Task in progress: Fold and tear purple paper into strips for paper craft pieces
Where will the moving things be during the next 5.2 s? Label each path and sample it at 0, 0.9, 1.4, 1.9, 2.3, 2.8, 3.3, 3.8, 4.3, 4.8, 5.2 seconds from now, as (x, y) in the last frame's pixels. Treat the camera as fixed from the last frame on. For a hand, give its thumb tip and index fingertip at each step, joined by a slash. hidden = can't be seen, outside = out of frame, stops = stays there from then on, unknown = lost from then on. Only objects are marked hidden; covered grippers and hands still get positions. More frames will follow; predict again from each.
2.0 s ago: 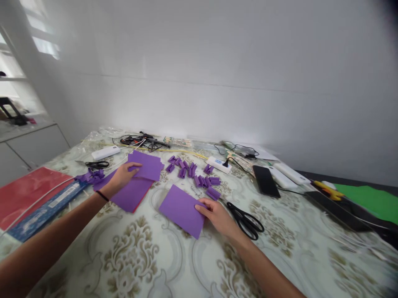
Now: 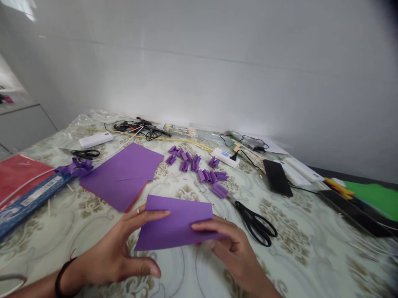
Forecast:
purple paper piece: (178, 223) (178, 222) (181, 234) (178, 236) (176, 238) (173, 242) (175, 242) (179, 239) (178, 240) (176, 241) (174, 242)
left hand: (152, 271)/(158, 216) (154, 226)/(156, 206) (160, 235)/(159, 227) (164, 239)/(174, 227) (165, 240)/(175, 228) (165, 242)/(180, 229) (165, 242)/(177, 227) (164, 237)/(175, 224) (164, 236)/(174, 226) stops
right hand: (203, 239)/(191, 229) (199, 228)/(196, 210) (192, 236)/(190, 242) (195, 226)/(189, 234) (192, 225)/(191, 237) (188, 228)/(190, 244) (192, 228)/(191, 242) (195, 227)/(191, 237) (195, 229)/(193, 240) (191, 230)/(190, 242) (189, 232)/(189, 244)

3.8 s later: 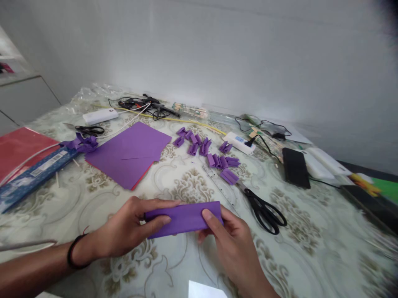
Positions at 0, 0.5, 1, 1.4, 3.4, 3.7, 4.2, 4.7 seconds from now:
purple paper piece: (184, 219) (184, 219) (181, 220) (179, 221) (176, 224) stops
right hand: (202, 209)/(197, 218) (202, 210)/(198, 220) (198, 211)/(196, 222) (195, 213)/(194, 224) (196, 211)/(194, 225) (198, 207)/(192, 221) (198, 209)/(192, 225) (197, 209)/(190, 224)

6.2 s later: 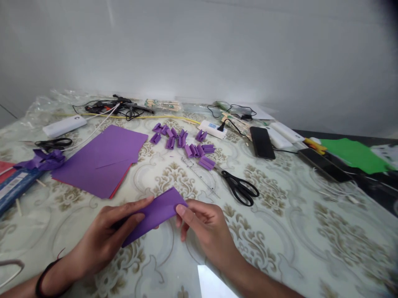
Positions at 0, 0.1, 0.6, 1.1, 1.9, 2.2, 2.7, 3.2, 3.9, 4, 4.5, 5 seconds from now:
purple paper piece: (154, 215) (152, 215) (153, 225) (153, 226) (152, 229) (152, 225) (151, 226) (151, 218) stops
left hand: (142, 214)/(154, 198) (143, 214)/(154, 198) (147, 221)/(161, 204) (147, 222)/(161, 204) (148, 224)/(163, 204) (146, 224)/(162, 200) (146, 226)/(164, 200) (144, 219)/(160, 195) stops
right hand: (175, 204)/(178, 227) (176, 203)/(178, 227) (176, 201)/(175, 215) (177, 201)/(174, 212) (176, 203)/(173, 215) (175, 202)/(172, 212) (173, 203)/(168, 210) (175, 200)/(175, 215) (166, 206)/(172, 224) (165, 207)/(171, 224) (158, 215)/(166, 230) (151, 225)/(163, 235)

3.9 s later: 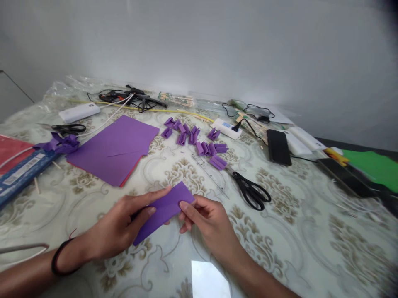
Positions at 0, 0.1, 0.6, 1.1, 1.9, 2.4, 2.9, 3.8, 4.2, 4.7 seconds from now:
purple paper piece: (163, 210) (163, 211) (163, 210) (164, 211) (171, 204) (176, 202) (181, 198) (183, 199) (186, 199) (182, 195)
right hand: (178, 200)/(181, 218) (178, 200)/(181, 218) (170, 208)/(175, 223) (162, 217)/(171, 227) (171, 206)/(180, 223) (171, 207)/(182, 227) (174, 207)/(179, 222) (160, 220)/(164, 232) (156, 225)/(161, 238) (173, 206)/(174, 219)

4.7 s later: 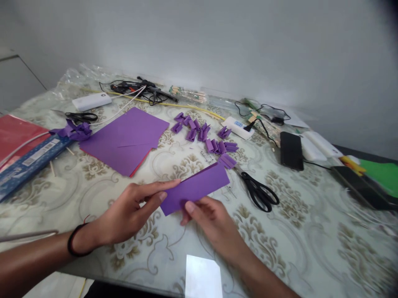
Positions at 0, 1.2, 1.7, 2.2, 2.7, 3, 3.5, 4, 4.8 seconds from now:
purple paper piece: (193, 189) (181, 203) (181, 203) (186, 195) (184, 189) (175, 201) (182, 226) (174, 239) (173, 240)
left hand: (166, 196)/(179, 182) (168, 199)/(181, 191) (167, 200)/(181, 191) (164, 193)/(172, 182) (166, 188)/(164, 201) (164, 190)/(159, 202) (173, 208)/(162, 226) (172, 206)/(151, 224) (174, 208)/(153, 223)
right hand: (184, 199)/(183, 211) (198, 192)/(199, 205) (200, 193)/(199, 205) (206, 188)/(202, 193) (204, 191)/(203, 200) (184, 209)/(184, 217) (189, 209)/(190, 219) stops

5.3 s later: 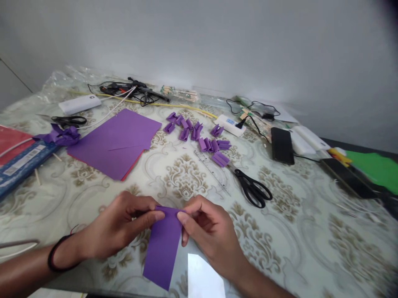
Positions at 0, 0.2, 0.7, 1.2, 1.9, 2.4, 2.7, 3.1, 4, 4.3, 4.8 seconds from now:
purple paper piece: (164, 246) (163, 244) (152, 221) (169, 180) (169, 230) (172, 230) (170, 232) (167, 233) (167, 229) (169, 233) (169, 243)
left hand: (163, 212)/(144, 233) (168, 219)/(158, 234) (163, 203)/(148, 218) (153, 182)/(147, 175) (160, 211)/(154, 219) (164, 208)/(160, 223) (164, 208)/(167, 209) (165, 213)/(150, 229) (162, 203)/(145, 216) (162, 204)/(147, 215) (163, 215)/(160, 222)
right hand: (177, 213)/(182, 225) (178, 211)/(184, 223) (178, 199)/(181, 208) (191, 186)/(194, 194) (172, 212)/(175, 218) (176, 203)/(180, 212) (174, 206)/(178, 215) (173, 208)/(176, 216) (165, 210)/(171, 223) (165, 211)/(175, 226) (164, 221)/(168, 230)

